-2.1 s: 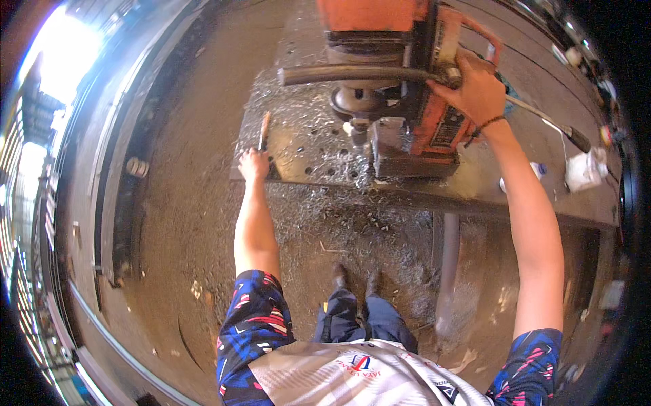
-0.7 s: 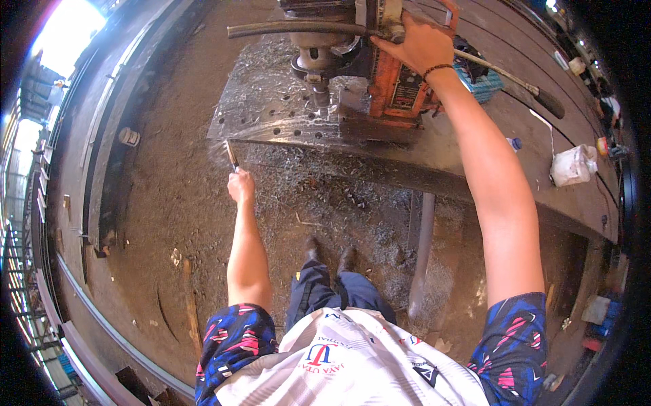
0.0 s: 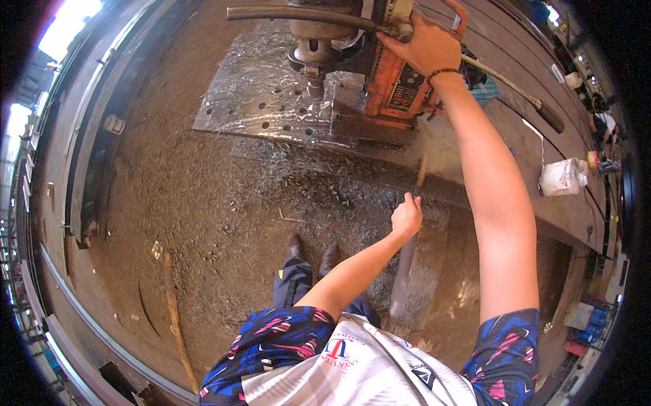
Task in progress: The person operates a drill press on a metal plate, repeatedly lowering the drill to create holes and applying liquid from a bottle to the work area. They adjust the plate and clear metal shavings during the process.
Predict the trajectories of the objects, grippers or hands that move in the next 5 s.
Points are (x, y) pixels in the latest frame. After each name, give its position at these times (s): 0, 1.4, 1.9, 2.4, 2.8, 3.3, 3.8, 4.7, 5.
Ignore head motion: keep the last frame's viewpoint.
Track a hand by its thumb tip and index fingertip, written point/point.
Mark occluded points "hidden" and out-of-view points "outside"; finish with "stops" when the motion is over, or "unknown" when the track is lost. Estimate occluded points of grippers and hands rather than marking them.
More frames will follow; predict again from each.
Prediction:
small wooden-handled brush: (421, 176) (344, 147) (363, 170) (201, 178) (403, 166) (284, 145) (391, 166) (348, 158) (396, 160)
left hand: (419, 197)/(409, 199) (344, 167)/(339, 169) (353, 201)/(347, 208) (204, 186)/(209, 201) (391, 191)/(384, 196) (285, 143)/(286, 154) (386, 188)/(380, 195) (348, 182)/(344, 193) (391, 166)/(383, 177)

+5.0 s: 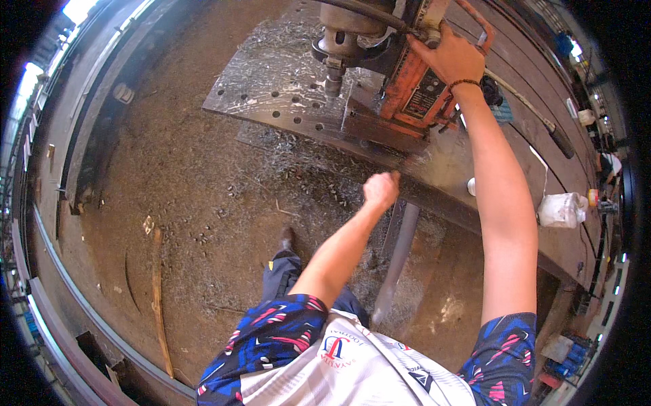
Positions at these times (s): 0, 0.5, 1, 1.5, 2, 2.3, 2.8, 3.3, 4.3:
small wooden-handled brush: (403, 168) (319, 134) (341, 132) (362, 144) (425, 173) (272, 126) (396, 163) (223, 111) (289, 104)
metal feed lever with black grip: (521, 99) (521, 99) (521, 99) (521, 99) (521, 99) (521, 99) (521, 99) (521, 99) (483, 188)
left hand: (397, 174)/(387, 183) (323, 154)/(330, 171) (345, 156)/(350, 171) (362, 151)/(363, 165) (416, 184)/(408, 189) (280, 140)/(283, 156) (391, 170)/(383, 175) (230, 133)/(230, 148) (285, 126)/(277, 134)
right hand: (411, 39)/(441, 28) (410, 37)/(440, 27) (417, 42)/(447, 32) (415, 38)/(446, 27) (416, 42)/(447, 32) (413, 42)/(444, 31) (417, 45)/(447, 33) (415, 51)/(445, 33) (398, 83)/(445, 91)

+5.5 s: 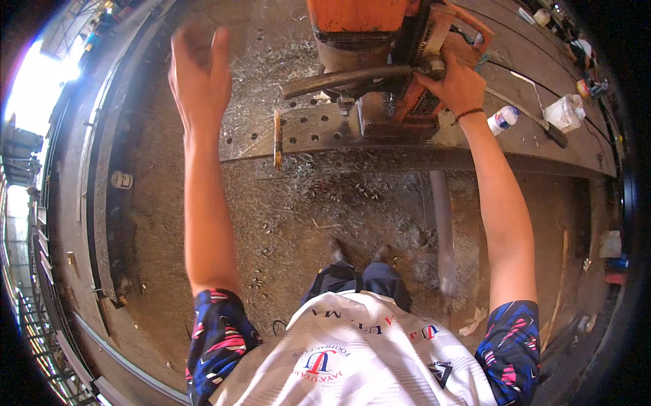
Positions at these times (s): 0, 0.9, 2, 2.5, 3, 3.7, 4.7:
orange magnetic drill press: (399, 59) (420, 72) (400, 77) (399, 75) (409, 63) stops
metal feed lever with black grip: (514, 105) (521, 82) hidden hidden (447, 36) hidden (501, 49)
left hand: (233, 33)/(202, 25) (325, 9)/outside outside outside unknown
right hand: (418, 76)/(442, 47) (568, 99)/(568, 82) unknown

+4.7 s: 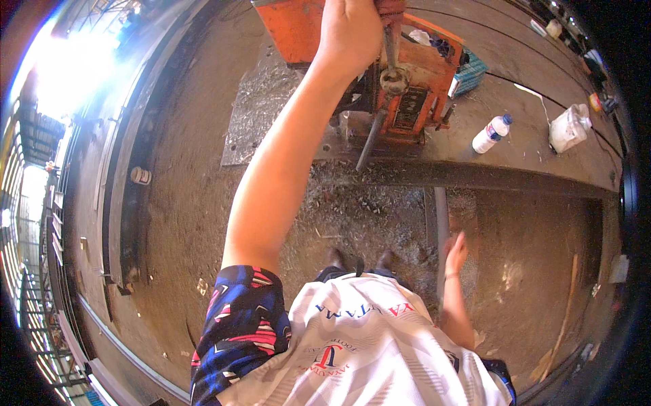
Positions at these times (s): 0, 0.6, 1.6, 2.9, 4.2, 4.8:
metal feed lever with black grip: (390, 46) (371, 26) (298, 44) (262, 54) (423, 142) (430, 139)
left hand: outside outside (202, 6)/outside (190, 12)/outside (435, 212)/(442, 202) (339, 142)/(334, 131)
right hand: (458, 242)/(454, 241) (428, 281)/(420, 284) (403, 287)/(403, 291) (399, 287)/(401, 291) (470, 200)/(475, 190) (434, 171)/(440, 175)

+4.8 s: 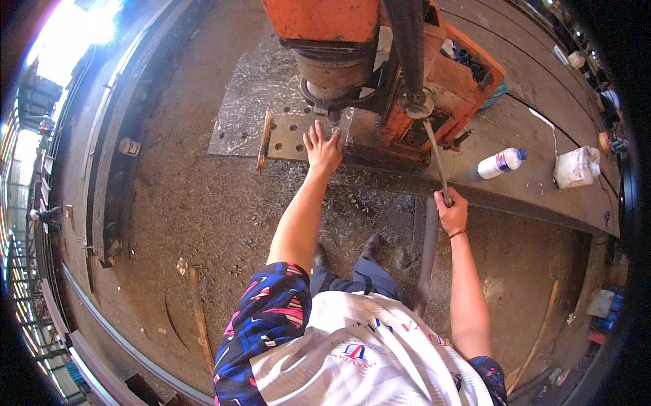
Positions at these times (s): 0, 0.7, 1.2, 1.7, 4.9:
metal feed lever with black grip: (437, 157) (437, 158) (488, 127) (506, 125) hidden
left hand: (339, 142)/(335, 128) (403, 191)/(403, 179) (560, 211)/(578, 165) (575, 186)/(595, 138) outside
right hand: (436, 192)/(441, 196) (453, 194)/(456, 195) (588, 190)/(580, 166) (500, 92)/(484, 83) unknown

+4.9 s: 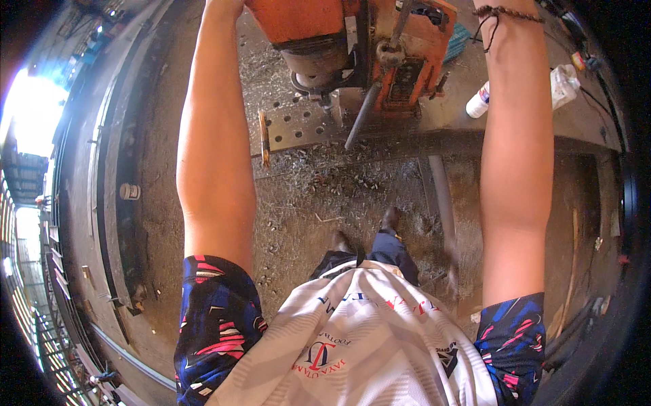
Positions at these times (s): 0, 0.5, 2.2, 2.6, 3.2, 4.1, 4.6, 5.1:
metal feed lever with black grip: hidden hidden outside outside outside (298, 25) (298, 42) (296, 37)

